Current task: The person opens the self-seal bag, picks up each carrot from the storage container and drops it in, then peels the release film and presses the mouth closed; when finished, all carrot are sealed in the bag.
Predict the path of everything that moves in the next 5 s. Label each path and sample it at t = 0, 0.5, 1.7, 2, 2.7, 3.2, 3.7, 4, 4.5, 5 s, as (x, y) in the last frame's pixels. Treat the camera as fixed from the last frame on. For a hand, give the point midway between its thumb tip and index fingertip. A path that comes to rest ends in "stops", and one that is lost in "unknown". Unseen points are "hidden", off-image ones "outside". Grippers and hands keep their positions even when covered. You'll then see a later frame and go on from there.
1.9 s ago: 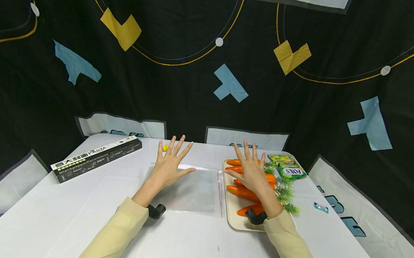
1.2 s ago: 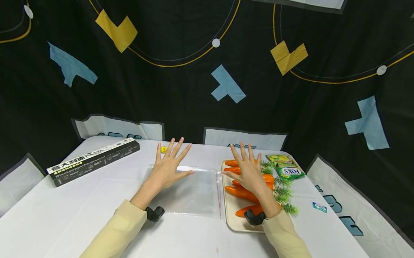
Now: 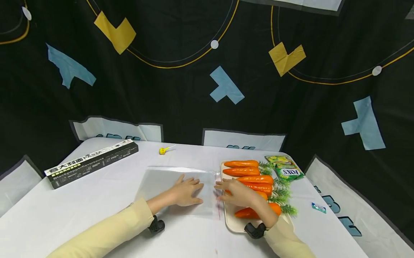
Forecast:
left hand: (198, 192) (196, 194) (193, 192) (195, 196) (193, 199) (196, 195) (195, 185) (194, 181) stops
right hand: (211, 192) (209, 199) (208, 202) (208, 203) (208, 200) (208, 201) (210, 201) (211, 197) (227, 173) (238, 162)

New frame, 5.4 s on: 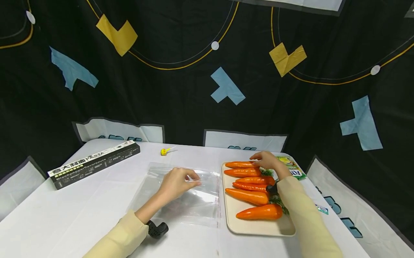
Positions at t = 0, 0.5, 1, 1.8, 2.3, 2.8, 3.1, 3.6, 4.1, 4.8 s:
orange carrot with green leaves: (244, 165) (244, 165) (243, 165) (244, 157) (247, 154) (244, 161) (241, 170) (231, 187) (215, 191) (208, 193)
right hand: (246, 161) (249, 162) (248, 164) (248, 157) (251, 153) (250, 162) (248, 170) (239, 185) (222, 190) (212, 191)

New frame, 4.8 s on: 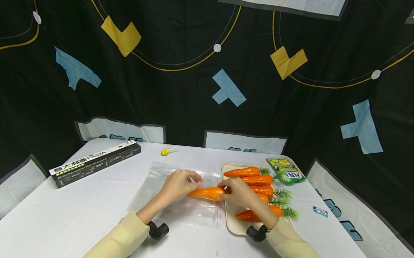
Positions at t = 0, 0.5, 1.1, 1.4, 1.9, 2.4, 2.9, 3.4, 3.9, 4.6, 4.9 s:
orange carrot with green leaves: (208, 193) (207, 195) (207, 195) (207, 195) (200, 194) (193, 191) stops
right hand: (212, 192) (215, 193) (227, 196) (229, 195) (222, 190) (213, 188) (212, 188) (229, 178) (243, 169) (246, 168) (247, 169)

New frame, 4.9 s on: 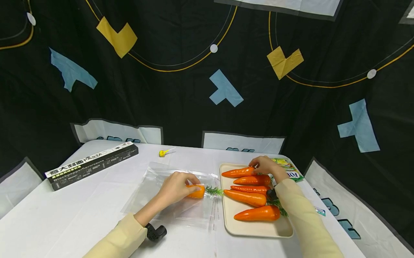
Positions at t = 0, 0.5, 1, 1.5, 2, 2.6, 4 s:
orange carrot with green leaves: (241, 172) (241, 171) (241, 165) (245, 160) (241, 172) (235, 193) (200, 207)
right hand: (245, 169) (245, 169) (245, 162) (249, 159) (247, 173) (241, 193) (207, 205)

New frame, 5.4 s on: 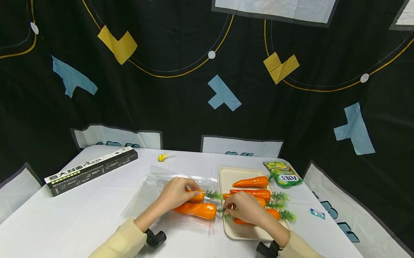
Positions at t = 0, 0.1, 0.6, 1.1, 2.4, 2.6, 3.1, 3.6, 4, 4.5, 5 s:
orange carrot with green leaves: (197, 209) (196, 208) (191, 205) (182, 205) (182, 205) (182, 205) (182, 205) (182, 205) (182, 205) (182, 205) (185, 208)
left hand: (195, 191) (195, 191) (195, 191) (195, 191) (195, 188) (195, 188) (197, 188) (197, 181) (201, 181) (201, 183) (193, 169)
right hand: (220, 210) (218, 209) (210, 202) (203, 201) (207, 222) (204, 225) (205, 222) (205, 222) (206, 222) (208, 218) (216, 199)

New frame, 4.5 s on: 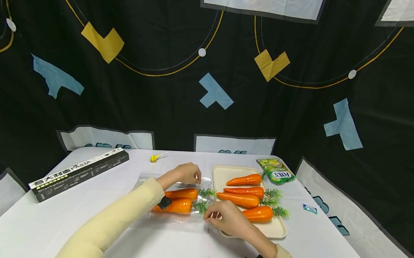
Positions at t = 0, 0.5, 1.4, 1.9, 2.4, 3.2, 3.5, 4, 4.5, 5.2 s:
clear self-seal plastic bag: (164, 201) (164, 203) (178, 190) (181, 186) (180, 184) (171, 188) (172, 189) (176, 190) (179, 191) (179, 191)
orange carrot with green leaves: (179, 194) (179, 194) (182, 191) (182, 189) (176, 187) (161, 191) (164, 194) (168, 194) (172, 196) (171, 198)
orange carrot with green leaves: (174, 206) (177, 209) (198, 196) (199, 193) (194, 193) (178, 199) (179, 201) (183, 201) (187, 203) (187, 204)
left hand: (194, 183) (185, 169) (173, 152) (170, 147) (167, 139) (173, 143) (177, 146) (183, 147) (188, 149) (188, 151)
right hand: (201, 218) (209, 199) (221, 176) (227, 167) (229, 164) (220, 168) (211, 156) (203, 146) (203, 144) (207, 144)

